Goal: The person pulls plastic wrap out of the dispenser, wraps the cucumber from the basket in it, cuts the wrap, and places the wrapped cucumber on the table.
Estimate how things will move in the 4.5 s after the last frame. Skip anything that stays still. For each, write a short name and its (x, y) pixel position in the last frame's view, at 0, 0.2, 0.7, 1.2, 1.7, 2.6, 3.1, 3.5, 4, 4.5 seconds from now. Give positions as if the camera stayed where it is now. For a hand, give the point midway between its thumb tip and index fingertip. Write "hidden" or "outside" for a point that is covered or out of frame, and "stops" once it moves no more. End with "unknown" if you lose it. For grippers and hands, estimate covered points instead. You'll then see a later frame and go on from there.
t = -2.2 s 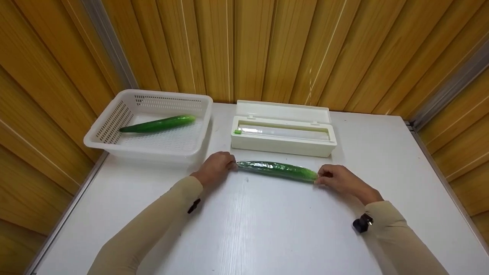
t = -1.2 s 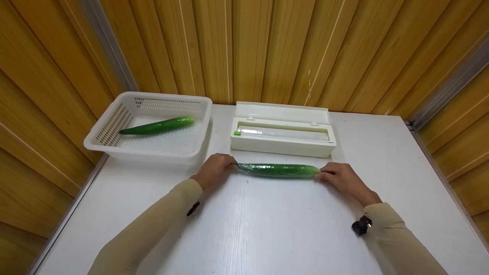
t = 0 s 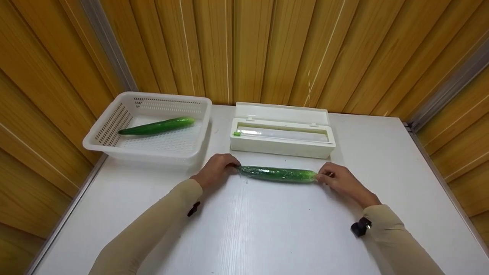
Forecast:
plastic-wrapped green cucumber: (278, 175) (277, 174) (280, 174) (289, 175) (303, 176) (329, 175) (346, 176) (356, 177) (363, 176) (367, 176)
left hand: (243, 171) (244, 171) (244, 173) (255, 175) (269, 176) (295, 176) (313, 178) (321, 177) (328, 177) (331, 176)
right hand: (320, 180) (317, 176) (317, 178) (327, 177) (342, 177) (368, 175) (385, 177) (395, 178) (404, 178) (409, 179)

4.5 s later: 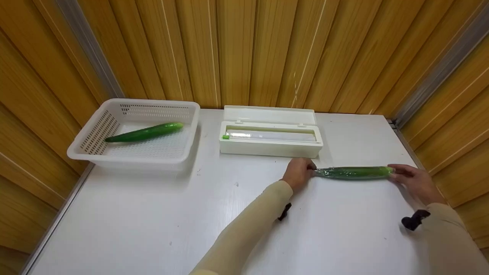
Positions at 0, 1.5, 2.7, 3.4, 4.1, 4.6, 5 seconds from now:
left hand: (320, 174) (327, 173) (271, 141) (244, 139) (242, 133) (245, 130) (244, 128)
right hand: (394, 174) (405, 171) (359, 136) (319, 141) (311, 140) (313, 135) (315, 133)

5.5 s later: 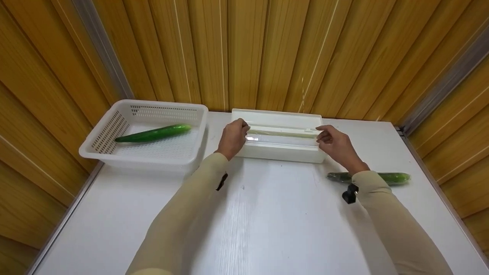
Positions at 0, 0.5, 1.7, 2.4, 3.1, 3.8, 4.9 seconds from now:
clear plastic wrap sheet: (283, 137) (281, 138) (283, 135) (283, 131) (285, 127) (287, 125) (290, 124)
left hand: (253, 131) (252, 133) (251, 127) (251, 119) (251, 114) (252, 107) (253, 104)
right hand: (322, 137) (318, 142) (329, 133) (335, 126) (340, 122) (347, 115) (362, 112)

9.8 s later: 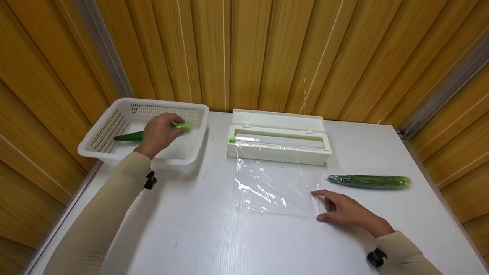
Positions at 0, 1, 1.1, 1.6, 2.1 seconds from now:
left hand: (188, 129) (154, 136) (152, 136) (152, 141) (156, 146)

